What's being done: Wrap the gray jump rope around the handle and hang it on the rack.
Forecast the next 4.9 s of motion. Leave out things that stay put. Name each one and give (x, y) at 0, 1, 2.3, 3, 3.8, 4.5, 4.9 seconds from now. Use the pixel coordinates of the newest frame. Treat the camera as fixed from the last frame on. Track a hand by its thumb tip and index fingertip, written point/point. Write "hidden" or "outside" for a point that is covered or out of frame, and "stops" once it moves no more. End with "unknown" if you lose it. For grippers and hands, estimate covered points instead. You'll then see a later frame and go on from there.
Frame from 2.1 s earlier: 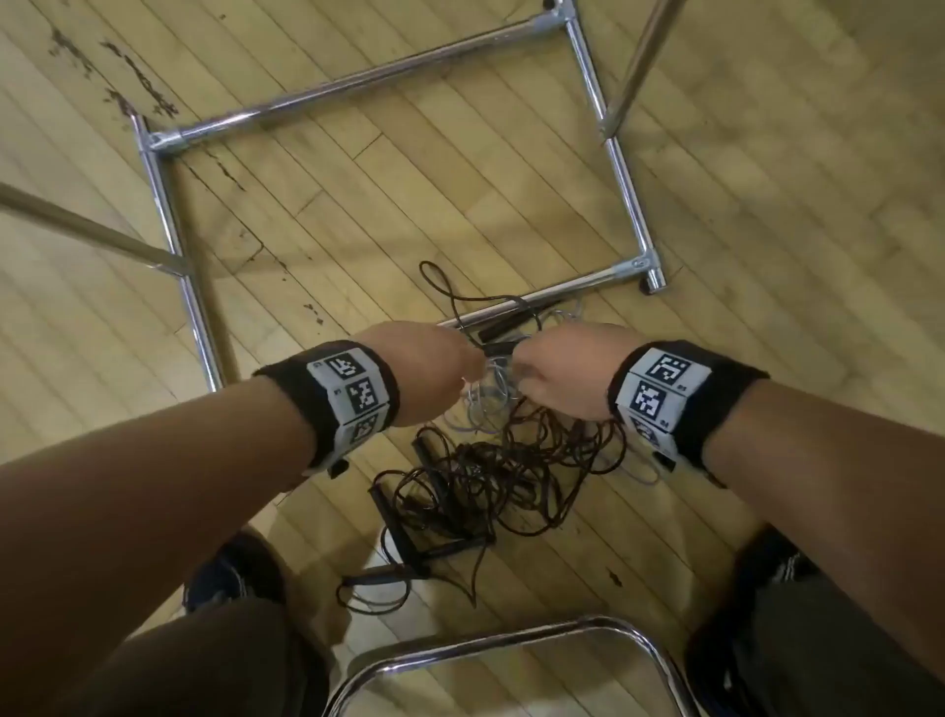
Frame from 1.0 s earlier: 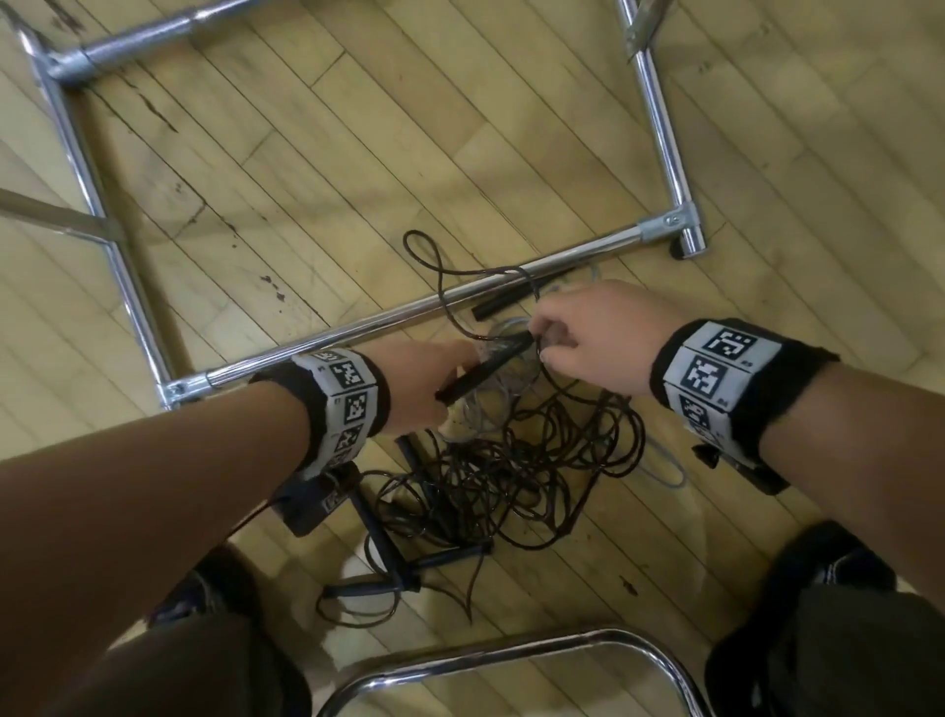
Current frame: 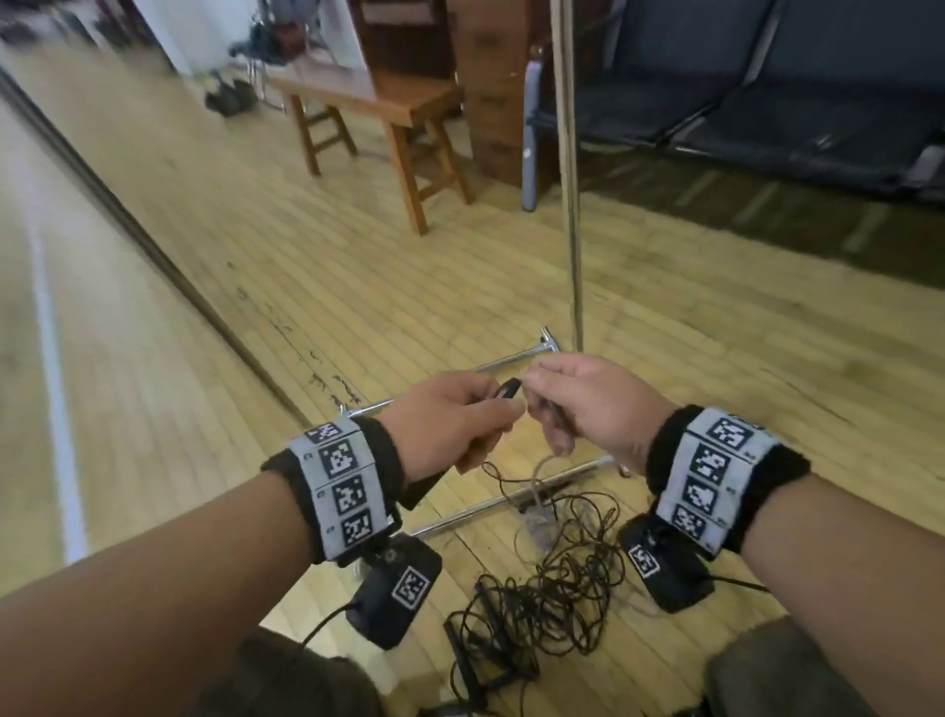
gray jump rope with black handles: (514, 396) (391, 341) (446, 359) (468, 394) (490, 419) (483, 394) (491, 399)
left hand: (522, 409)/(499, 433) (383, 264)/(403, 294) (381, 329)/(377, 347) (484, 339)/(499, 361) (418, 360)/(418, 387) (469, 326)/(466, 355) (399, 334)/(407, 341)
right hand: (528, 373)/(533, 408) (531, 355)/(537, 388) (556, 392)/(569, 411) (525, 356)/(529, 379) (608, 366)/(627, 393) (526, 368)/(541, 390) (597, 381)/(621, 406)

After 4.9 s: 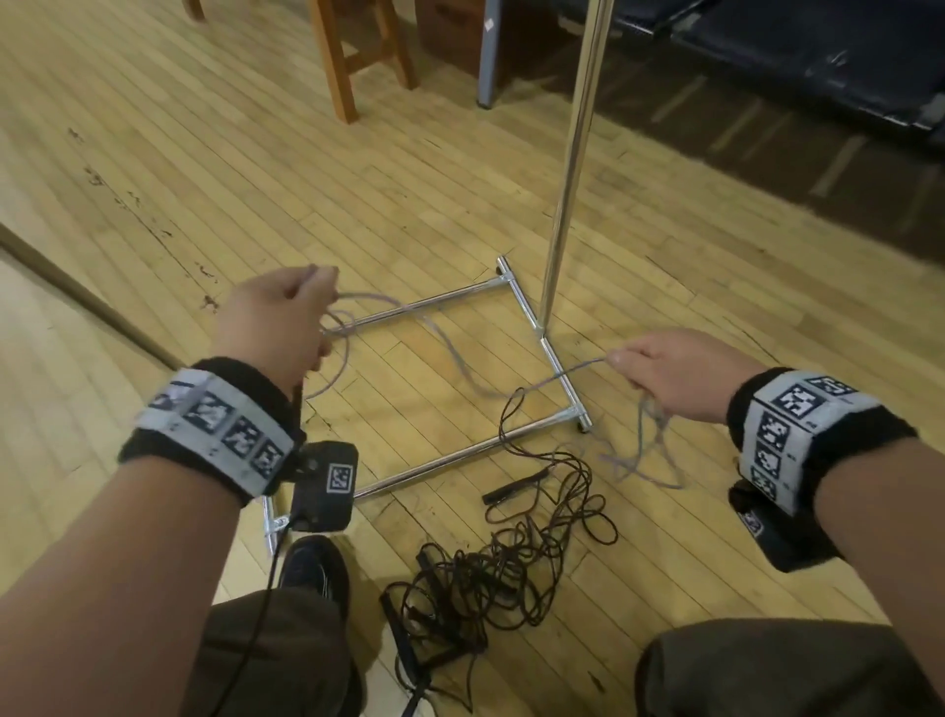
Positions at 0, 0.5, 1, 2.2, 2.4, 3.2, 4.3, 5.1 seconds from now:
gray jump rope with black handles: (465, 373) (511, 389) (466, 317) (421, 328) (447, 349) (513, 435) (506, 387) (389, 404)
left hand: (324, 266)/(337, 278) (479, 303)/(473, 341) (314, 260)/(321, 260) (189, 223)/(220, 248) (297, 246)/(297, 218) (562, 394)/(555, 385) (526, 350)/(519, 285) (364, 315)/(367, 263)
right hand: (610, 352)/(642, 388) (503, 350)/(525, 377) (624, 379)/(623, 396) (669, 340)/(677, 367) (596, 313)/(615, 338) (557, 299)/(574, 318) (503, 308)/(490, 322) (553, 328)/(545, 351)

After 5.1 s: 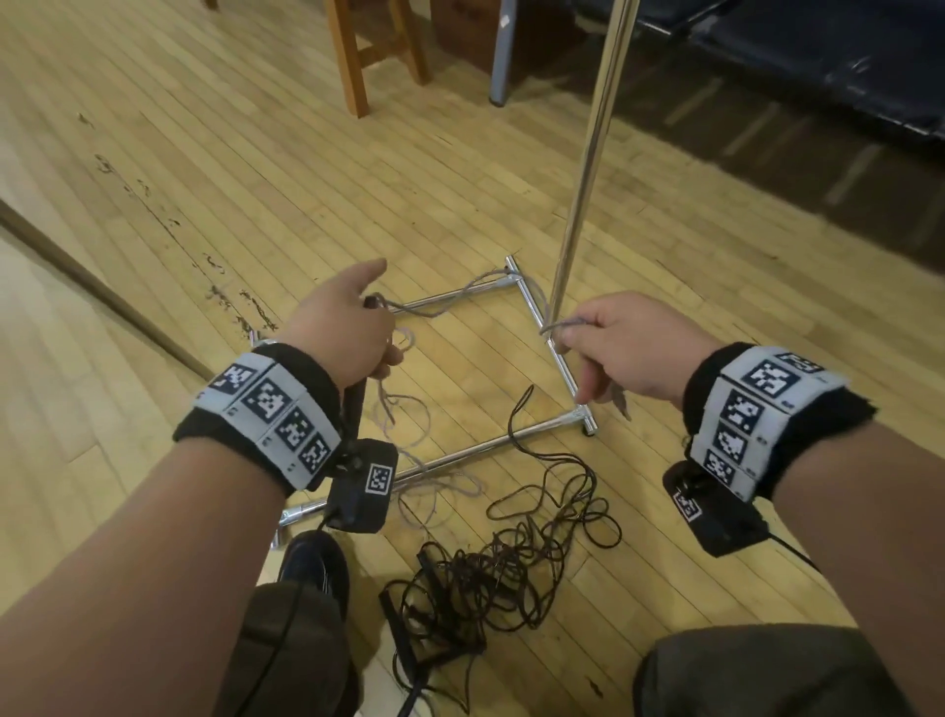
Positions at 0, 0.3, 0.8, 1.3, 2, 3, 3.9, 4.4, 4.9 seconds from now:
gray jump rope with black handles: (399, 402) (419, 440) (480, 401) (472, 410) (445, 267) (455, 359) (521, 344) (507, 377) (517, 386)
left hand: (375, 312)/(380, 259) (382, 307)/(397, 294) (501, 340)/(501, 344) (510, 347)/(503, 355) (304, 169)/(294, 224) (446, 254)/(455, 261) (514, 357)/(494, 366) (517, 417)/(506, 386) (517, 426)/(515, 399)
right hand: (568, 330)/(558, 353) (584, 318)/(575, 347) (558, 300)/(546, 329) (605, 285)/(603, 304) (588, 362)/(603, 398) (465, 333)/(462, 379) (519, 317)/(544, 350) (481, 368)/(516, 362) (508, 312)/(536, 361)

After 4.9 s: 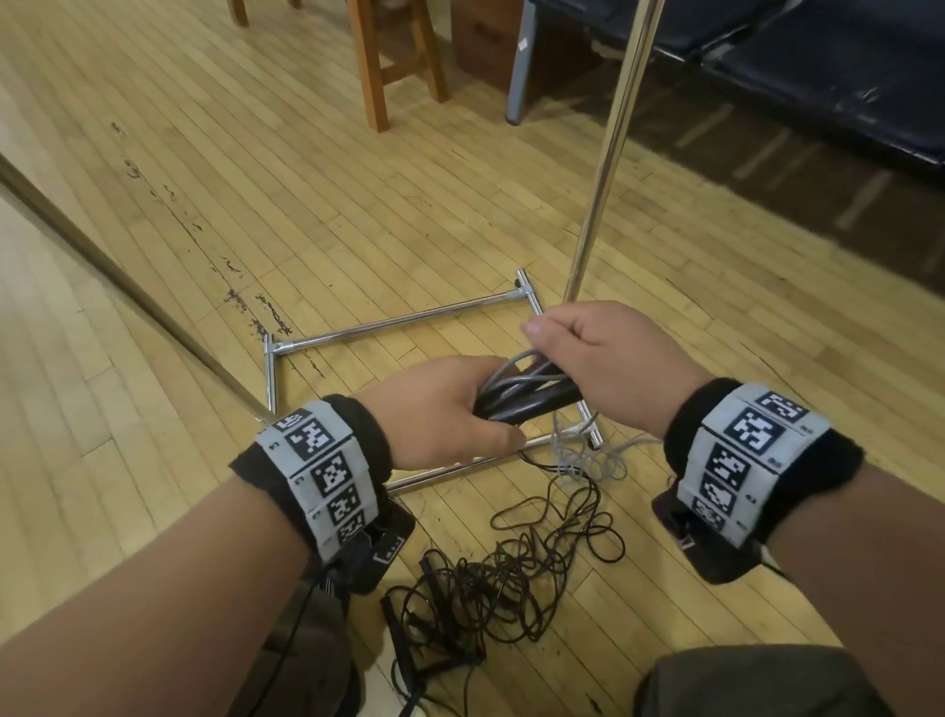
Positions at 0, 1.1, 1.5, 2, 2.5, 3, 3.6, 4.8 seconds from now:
gray jump rope with black handles: (527, 392) (524, 394) (524, 393) (521, 380) (496, 374) (554, 392) (457, 327) (530, 428)
left hand: (527, 431)/(525, 404) (533, 425)/(529, 361) (540, 425)/(530, 381) (536, 422)/(500, 398) (497, 394)/(469, 375) (558, 418)/(545, 393) (443, 346)/(446, 340) (503, 435)/(499, 442)
right hand: (522, 320)/(547, 369) (506, 334)/(530, 377) (498, 326)/(546, 378) (557, 331)/(558, 355) (519, 392)/(535, 421) (542, 343)/(544, 360) (489, 397)/(513, 438) (503, 416)/(526, 422)

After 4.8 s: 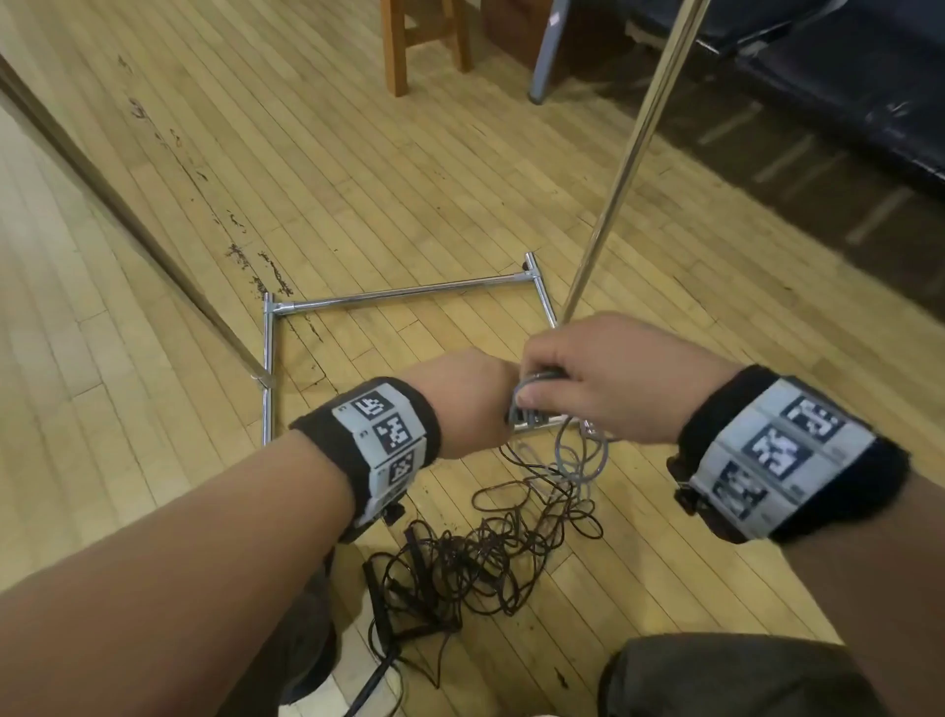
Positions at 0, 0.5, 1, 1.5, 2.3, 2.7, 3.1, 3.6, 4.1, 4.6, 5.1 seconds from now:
gray jump rope with black handles: (537, 405) (546, 418) (543, 416) (556, 331) (569, 378) (405, 191) (515, 295) (491, 279) (537, 438) (539, 369) (520, 328)
left hand: (508, 410)/(503, 417) (547, 408)/(528, 386) (516, 415)/(490, 409) (543, 363)/(531, 376) (557, 399)/(543, 396) (437, 244)/(431, 235) (516, 344)/(526, 329) (483, 342)/(500, 316) (483, 414)/(480, 424) (500, 363)/(503, 356) (508, 367)/(518, 342)
right hand: (514, 390)/(536, 398) (527, 390)/(532, 412) (529, 390)/(534, 413) (538, 331)/(534, 366) (571, 346)/(571, 373) (585, 431)/(594, 445) (528, 391)/(486, 327) (518, 364)/(493, 368) (498, 406)/(525, 415) (523, 403)/(514, 410) (503, 391)/(499, 381)

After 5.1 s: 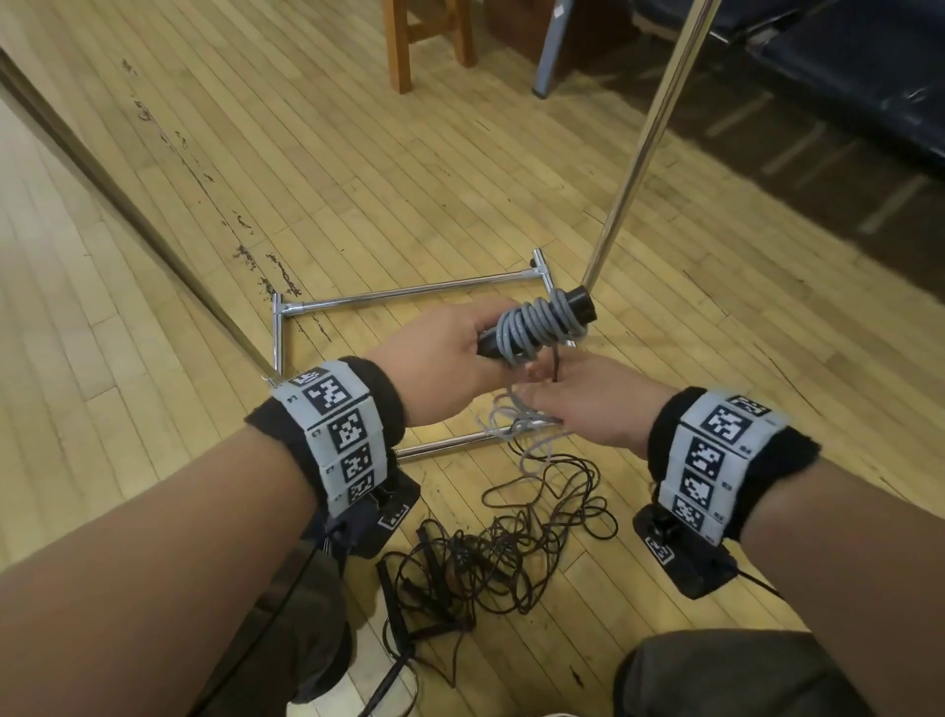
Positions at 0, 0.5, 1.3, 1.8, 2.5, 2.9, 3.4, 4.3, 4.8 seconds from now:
gray jump rope with black handles: (534, 327) (528, 302) (450, 283) (575, 420) (511, 351) (497, 329) (529, 369) (494, 344) (544, 449)
left hand: (523, 366)/(533, 342) (519, 378)/(516, 360) (435, 339)/(444, 333) (550, 414)/(539, 411) (564, 355)/(539, 356) (505, 348)/(511, 339) (552, 380)/(539, 390) (532, 310)/(513, 335) (542, 474)/(530, 454)
right hand: (517, 391)/(513, 381) (518, 370)/(499, 338) (513, 381)/(551, 404) (548, 368)/(562, 388) (529, 323)/(539, 383) (553, 334)/(563, 374) (556, 394)/(561, 412) (518, 381)/(525, 412) (541, 400)/(560, 406)

